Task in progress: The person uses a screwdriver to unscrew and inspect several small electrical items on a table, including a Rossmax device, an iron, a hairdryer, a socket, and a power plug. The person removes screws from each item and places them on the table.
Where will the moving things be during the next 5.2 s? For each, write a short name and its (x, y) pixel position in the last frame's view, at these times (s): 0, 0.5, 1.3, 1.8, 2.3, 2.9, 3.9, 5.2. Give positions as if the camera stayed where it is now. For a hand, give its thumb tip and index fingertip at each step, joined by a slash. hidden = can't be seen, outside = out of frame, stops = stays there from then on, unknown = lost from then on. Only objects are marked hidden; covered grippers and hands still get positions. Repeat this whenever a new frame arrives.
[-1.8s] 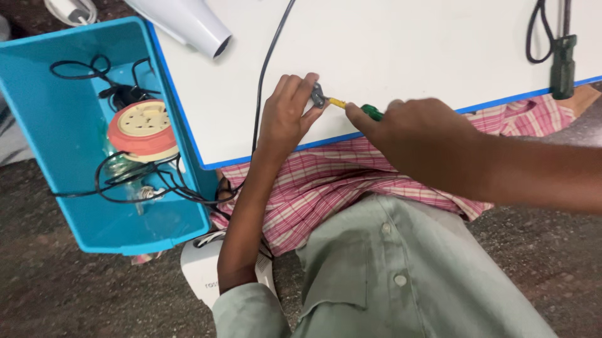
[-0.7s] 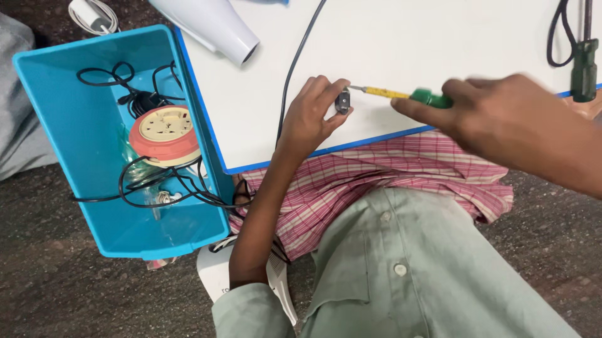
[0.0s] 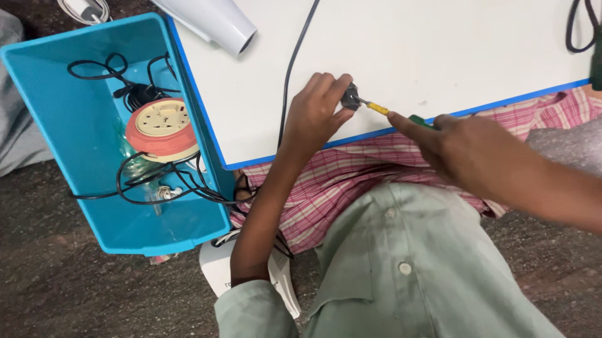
green screwdriver with yellow sleeve: (416, 121) (407, 117) (429, 108) (397, 100) (408, 102) (419, 93) (421, 26) (448, 79)
left hand: (350, 114)/(348, 80) (354, 112)/(345, 80) (357, 110)/(350, 81) (365, 103)/(344, 82) stops
right hand: (424, 149)/(392, 111) (447, 143)/(393, 111) (471, 119)/(415, 106) (431, 102)/(411, 77) (430, 123)/(385, 98) (450, 112)/(399, 89) (407, 63)/(381, 45) (426, 74)/(424, 58)

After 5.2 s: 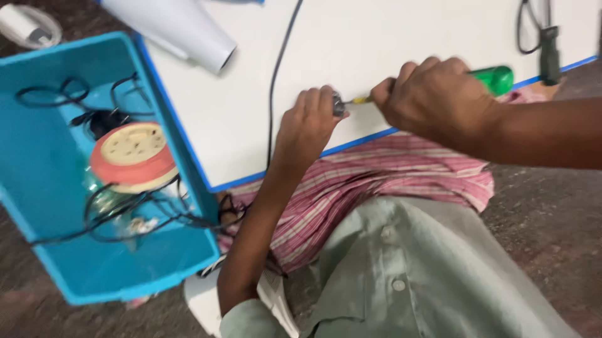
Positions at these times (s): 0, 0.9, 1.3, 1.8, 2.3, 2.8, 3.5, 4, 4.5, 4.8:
black two-pin plug adapter: (337, 104) (404, 104) (405, 98) (405, 103) (432, 86) (415, 71) (387, 53) (397, 38) (386, 39) outside
green screwdriver with yellow sleeve: (433, 88) (472, 144) (458, 148) (444, 158) (445, 142) (428, 150) (412, 137) (422, 132) (416, 131) (397, 148)
large dark green screwdriver: (549, 36) (549, 36) (549, 36) (549, 36) (549, 36) (549, 36) (582, 93) (453, 129) (447, 127) (499, 91)
left hand: (350, 116)/(329, 88) (397, 101)/(438, 95) (401, 99)/(434, 89) (427, 109)/(424, 87) (472, 98)/(458, 66) (423, 107)/(427, 107) (399, 87)/(414, 95) (406, 73)/(422, 88) (411, 87)/(420, 97) (389, 108)/(403, 115)
right hand: (411, 84)/(408, 70) (474, 162)/(479, 112) (463, 172)/(454, 134) (440, 168)/(448, 141) (430, 141)/(441, 131) (434, 161)/(429, 120) (566, 114)/(577, 112) (464, 150)/(446, 120) (457, 139)/(451, 107) (504, 106)/(502, 73)

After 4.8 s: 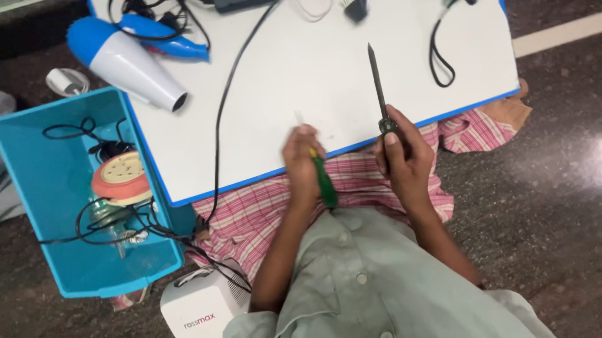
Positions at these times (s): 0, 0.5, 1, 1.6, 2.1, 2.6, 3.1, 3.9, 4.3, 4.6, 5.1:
black two-pin plug adapter: (355, 8) outside outside (347, 83) (337, 92) (340, 101) (335, 102) (345, 99) (338, 96) (333, 93) (324, 89)
green screwdriver with yellow sleeve: (318, 164) (348, 194) (287, 104) (316, 95) (323, 106) (326, 110) (328, 104) (334, 119) (332, 110) stops
large dark green screwdriver: (385, 117) (425, 99) outside (370, 75) (393, 110) (394, 125) (389, 124) (394, 125) (391, 122) (392, 126) (389, 116)
left hand: (309, 131)/(323, 136) (363, 187)/(364, 178) (315, 101)/(308, 110) (342, 98)/(337, 74) (330, 106)/(327, 86) (331, 112)/(332, 91) (330, 113)/(333, 83) (338, 98)/(344, 87) (338, 87)/(344, 90) (343, 89)/(345, 90) (345, 95)/(343, 90)
right hand: (391, 129)/(389, 102) (411, 111)/(422, 88) outside (349, 99)/(347, 71) (392, 131)/(388, 100) (404, 153)/(389, 127) (401, 151)/(386, 127) (401, 150)/(394, 127) (397, 147)/(388, 123) (396, 149)/(383, 125) (397, 140)/(385, 116)

